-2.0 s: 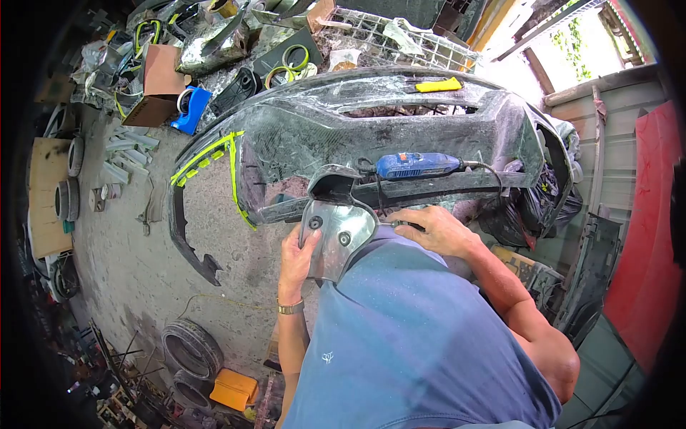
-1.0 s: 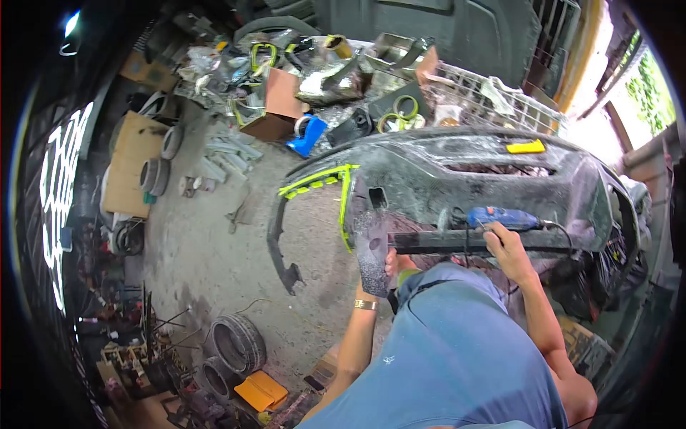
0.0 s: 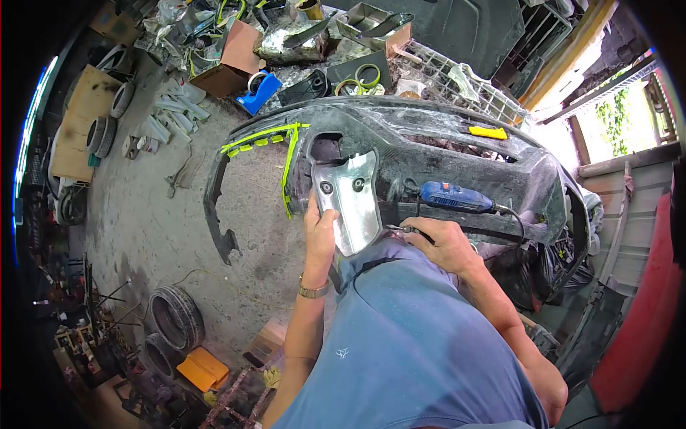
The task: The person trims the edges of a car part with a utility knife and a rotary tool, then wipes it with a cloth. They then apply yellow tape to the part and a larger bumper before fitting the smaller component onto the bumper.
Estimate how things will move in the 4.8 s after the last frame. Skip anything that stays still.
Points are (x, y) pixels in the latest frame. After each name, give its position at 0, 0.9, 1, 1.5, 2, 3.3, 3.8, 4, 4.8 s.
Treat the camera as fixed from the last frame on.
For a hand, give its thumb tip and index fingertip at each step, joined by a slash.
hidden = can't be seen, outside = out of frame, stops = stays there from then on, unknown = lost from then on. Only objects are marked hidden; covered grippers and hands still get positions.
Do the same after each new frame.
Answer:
curved gray car part with shiny metal inside: (345, 194) (343, 189) (343, 188) (366, 193) (369, 198) (333, 187) (344, 195) (343, 194) (333, 186)
black rotary tool handpiece on flexible shaft: (413, 231) (419, 225) (420, 221) (426, 206) (389, 200) (404, 236) (408, 231) stops
left hand: (334, 212)/(331, 182) (337, 212)/(318, 176) (339, 212)/(317, 174) (355, 210)/(360, 188) (344, 215)/(361, 203) (337, 225)/(302, 187) (345, 226)/(317, 189) (345, 225)/(318, 188) (334, 211)/(314, 186)
right hand: (409, 239)/(406, 225) (412, 233)/(411, 220) (413, 229)/(413, 216) (397, 206)/(391, 186) (370, 210)/(361, 189) (398, 245)/(402, 232) (403, 240)/(405, 225) (401, 244)/(403, 230) (401, 245)/(403, 232)

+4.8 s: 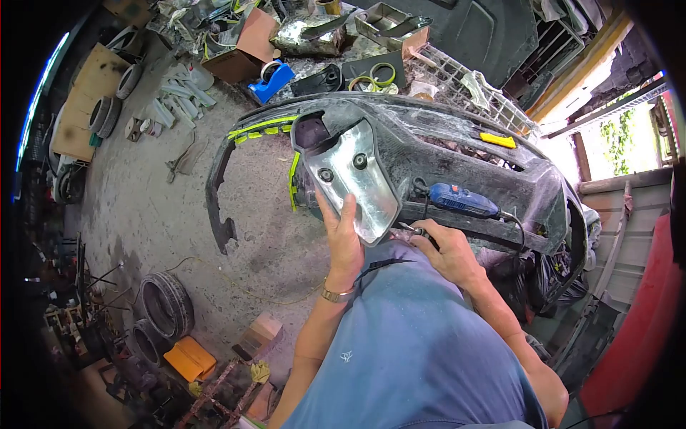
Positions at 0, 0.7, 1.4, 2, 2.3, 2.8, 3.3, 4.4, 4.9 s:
curved gray car part with shiny metal inside: (348, 177) (354, 173) (352, 175) (346, 192) (344, 194) (345, 193) (351, 188) (385, 230) (380, 229)
black rotary tool handpiece on flexible shaft: (421, 233) (428, 237) (420, 208) (459, 194) (426, 216) (414, 217) (442, 196) (443, 185) (444, 186)
left hand: (349, 202)/(328, 176) (323, 202)/(345, 181) (350, 206)/(353, 183) (364, 212)/(373, 202) (362, 210)/(368, 198) (361, 210)/(367, 200) (363, 209)/(370, 199) (384, 245)/(386, 230) (384, 242)/(381, 234)
right hand: (413, 242)/(415, 229) (417, 246)/(420, 234) (404, 209)/(406, 201) (445, 202)/(449, 187) (418, 222)/(425, 215) (409, 225)/(419, 220) (425, 194)/(427, 179) (421, 185)/(415, 187) (423, 185)/(419, 175)

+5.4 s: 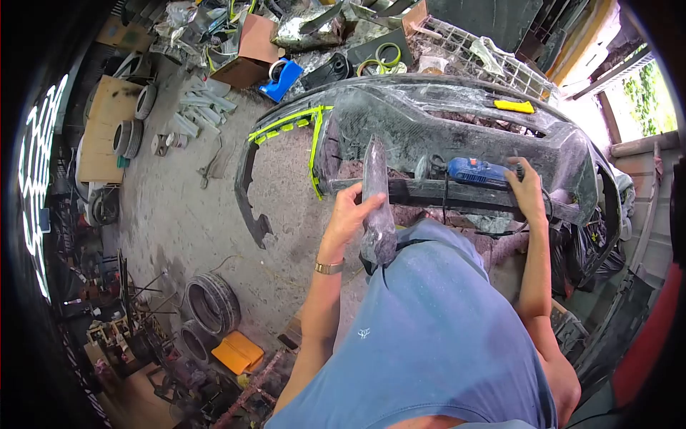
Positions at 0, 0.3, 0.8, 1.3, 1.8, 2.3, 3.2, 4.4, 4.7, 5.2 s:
curved gray car part with shiny metal inside: (376, 204) (375, 197) (372, 197) (371, 207) (355, 226) (326, 282) (254, 319) (250, 261) (279, 263) (251, 284)
black rotary tool handpiece on flexible shaft: (519, 172) (542, 182) (527, 194) (497, 176) (488, 161) (397, 20) (374, 77) (453, 58) (456, 58) hidden
left hand: (383, 197)/(382, 195) (376, 192)/(377, 185) (354, 188)/(361, 178) (353, 200)/(360, 188) (339, 224)/(344, 212) (312, 283)/(314, 273) (246, 326)/(246, 323) (272, 284)/(269, 277) (289, 295)/(282, 285) (261, 303)/(257, 295)
right hand: (508, 171)/(511, 161) (526, 174)/(521, 169) (519, 199)/(522, 191) (490, 183)/(492, 166) (485, 167)/(489, 153) (398, 44)/(389, 34) (364, 79)/(365, 65) (442, 62)/(453, 49) (448, 65)/(459, 49) (284, 268)/(282, 238)

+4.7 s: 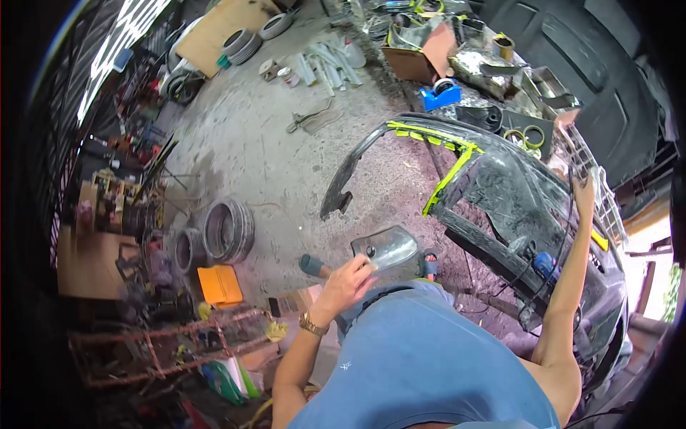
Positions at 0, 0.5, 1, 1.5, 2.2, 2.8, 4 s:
curved gray car part with shiny metal inside: (384, 250) (333, 249) (234, 247) (242, 165) (253, 113) (276, 99) (353, 23)
left hand: (373, 282)/(374, 270) (330, 272)/(331, 262) (229, 258)/(230, 246) (230, 199)/(233, 201) (247, 96)/(250, 87) (264, 91)/(271, 93) (329, 37)/(335, 33)
right hand: (575, 178)/(587, 171) (378, 256)/(388, 229) (242, 270)/(247, 266) (242, 184)/(244, 184) (243, 131)/(250, 130) (281, 101)/(286, 98) (353, 74)/(358, 78)

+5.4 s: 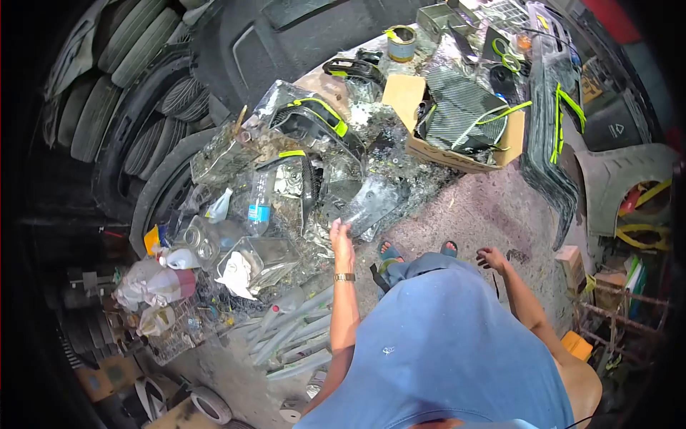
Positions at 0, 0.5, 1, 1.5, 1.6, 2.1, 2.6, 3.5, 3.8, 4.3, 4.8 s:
curved gray car part with shiny metal inside: (372, 206) (366, 201) (366, 201) (366, 201) (366, 201) (366, 201) (366, 201) (366, 201) (362, 202) (375, 216) (376, 222)
left hand: (347, 224)/(340, 217) (358, 267)/(361, 274) (419, 333)/(416, 335) (524, 421)/(523, 415) (541, 364)/(539, 365) unknown
right hand: (478, 253)/(476, 254) (478, 286)/(479, 285) (510, 202)/(506, 199) (491, 286)/(490, 285) (499, 286)/(499, 287) (673, 252)/(667, 242) unknown

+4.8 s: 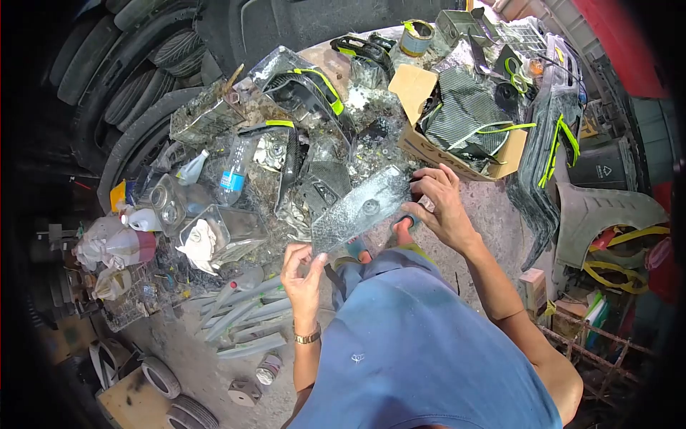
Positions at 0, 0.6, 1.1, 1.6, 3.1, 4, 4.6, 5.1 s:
curved gray car part with shiny metal inside: (362, 210) (377, 224) (360, 225) (368, 227) (363, 244) (367, 234) (372, 229) (361, 225)
left hand: (324, 257)/(314, 253) (356, 275)/(343, 248) (356, 266)/(354, 257) (360, 272)/(360, 260) (369, 286)/(367, 271) (365, 286)/(356, 260) (341, 273)/(357, 251) (379, 285)/(371, 263)
right hand: (405, 210)/(414, 193) (419, 214)/(423, 195) (406, 244)/(393, 232) (388, 245)/(378, 234) (373, 243)/(380, 234) (410, 220)/(399, 224) (404, 219)/(407, 219) (398, 214)/(391, 203)

